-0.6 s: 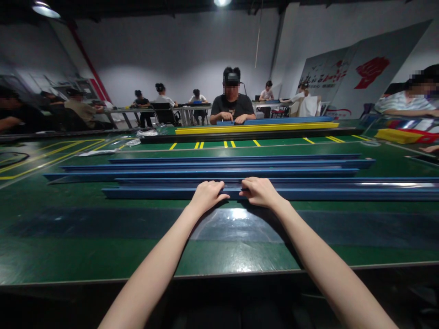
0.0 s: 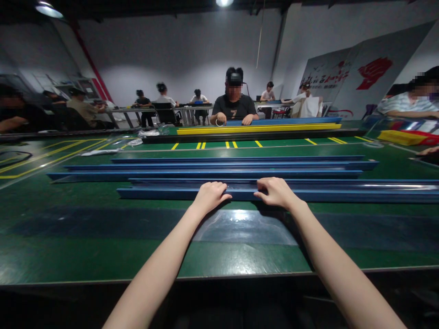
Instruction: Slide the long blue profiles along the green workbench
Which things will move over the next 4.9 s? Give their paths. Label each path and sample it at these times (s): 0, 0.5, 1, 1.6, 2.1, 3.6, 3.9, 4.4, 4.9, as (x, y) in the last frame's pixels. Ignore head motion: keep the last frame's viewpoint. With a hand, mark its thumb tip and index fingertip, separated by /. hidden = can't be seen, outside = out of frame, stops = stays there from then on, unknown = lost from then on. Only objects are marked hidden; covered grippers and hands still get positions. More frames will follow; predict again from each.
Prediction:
long blue channel profile: (307, 192) (307, 192) (309, 192) (318, 194) (319, 193) (321, 192) (321, 192) (327, 193) (329, 193)
right hand: (255, 193)/(259, 193) (240, 194)/(245, 193) (245, 194)/(250, 194) (248, 195)/(253, 195) (242, 197)/(243, 191) (240, 195)/(245, 195) (240, 194)/(246, 196) (249, 195)/(255, 197) (251, 194)/(257, 197)

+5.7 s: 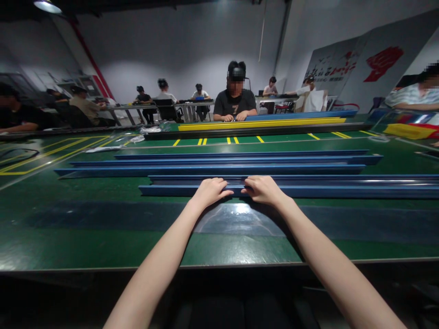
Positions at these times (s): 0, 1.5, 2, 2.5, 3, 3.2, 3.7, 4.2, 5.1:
long blue channel profile: (330, 187) (338, 188) (338, 188) (338, 188) (336, 188) (337, 188) (343, 187) (344, 188) (339, 188)
left hand: (232, 192)/(224, 189) (234, 193)/(227, 190) (234, 193)/(224, 188) (234, 193)/(224, 188) (236, 195)/(227, 190) (237, 194)/(228, 190) (233, 193)/(226, 189) (235, 193)/(228, 190) (221, 192)/(217, 188)
right hand: (243, 189)/(248, 191) (242, 192)/(242, 188) (242, 192)/(242, 188) (242, 191)/(247, 191) (246, 192)/(252, 195) (247, 192)/(256, 195) (254, 190)/(263, 194) (244, 189)/(242, 182) (236, 190)/(242, 191)

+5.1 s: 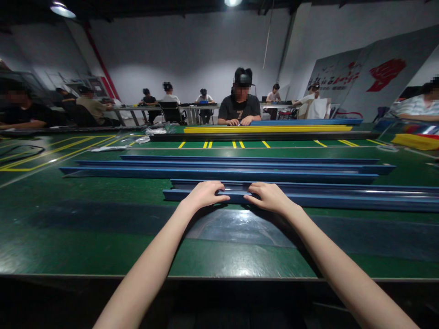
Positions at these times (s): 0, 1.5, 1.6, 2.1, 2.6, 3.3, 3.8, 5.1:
left hand: (229, 197)/(224, 193) (222, 198)/(211, 194) (222, 198)/(211, 194) (222, 198)/(211, 194) (223, 198)/(211, 194) (227, 200)/(214, 195) (228, 200)/(216, 195) (215, 200)/(208, 197)
right hand: (245, 196)/(250, 197) (235, 198)/(237, 198) (235, 198)/(237, 198) (234, 197)/(237, 197) (235, 197)/(239, 198) (242, 198)/(245, 200) (242, 198)/(247, 200) (232, 200)/(236, 201)

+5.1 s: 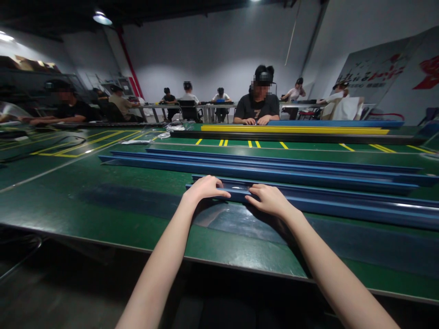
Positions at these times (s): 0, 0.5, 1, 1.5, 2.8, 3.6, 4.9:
long blue channel profile: (379, 209) (378, 208) (376, 211) (371, 211) (370, 210) (371, 211) (368, 208)
left hand: (231, 196)/(223, 192) (228, 195)/(221, 191) (222, 194)/(216, 189) (221, 194)/(216, 189) (219, 192)/(209, 190) (217, 192)/(205, 190) (218, 193)/(205, 190)
right hand: (246, 197)/(250, 199) (247, 197)/(251, 198) (245, 195)/(245, 193) (242, 197)/(243, 195) (230, 195)/(233, 197) stops

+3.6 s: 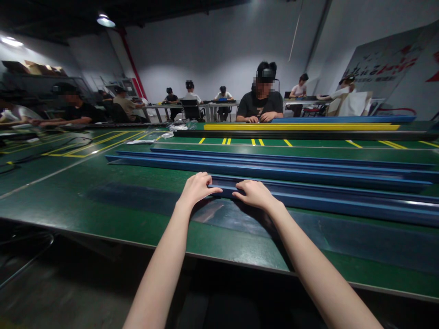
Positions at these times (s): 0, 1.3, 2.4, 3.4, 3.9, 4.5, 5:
long blue channel profile: (381, 207) (378, 205) (383, 206) outside outside (350, 198) (311, 193)
left hand: (221, 190)/(209, 188) (222, 191)/(210, 187) (235, 195)/(228, 191) (296, 201)/(289, 198) (273, 196)/(266, 194) (230, 187)/(227, 187) (263, 189)/(264, 190)
right hand: (234, 193)/(238, 194) (234, 193)/(238, 194) (239, 193)/(242, 194) (313, 201)/(313, 204) (289, 199)/(292, 200) (311, 194)/(311, 197) (281, 192)/(285, 193)

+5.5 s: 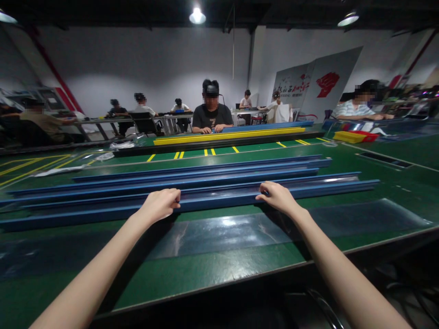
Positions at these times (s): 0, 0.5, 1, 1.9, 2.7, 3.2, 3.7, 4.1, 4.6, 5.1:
long blue channel profile: (216, 198) (209, 201) (210, 200) (202, 196) (206, 187) (208, 182) (214, 176) stops
left hand: (177, 203)/(178, 204) (196, 201)/(190, 201) (181, 194)/(178, 191) (180, 188)/(179, 182) (184, 181)/(182, 181) (183, 176)/(183, 177) (182, 172)/(183, 173) (184, 171)/(182, 173) (183, 171)/(183, 174) (188, 167)/(183, 173)
right hand: (259, 196)/(261, 195) (246, 198)/(251, 198) (240, 195)/(246, 196) (237, 189)/(236, 175) (240, 182)/(239, 176) (236, 177)/(237, 171) (232, 170)/(233, 167) stops

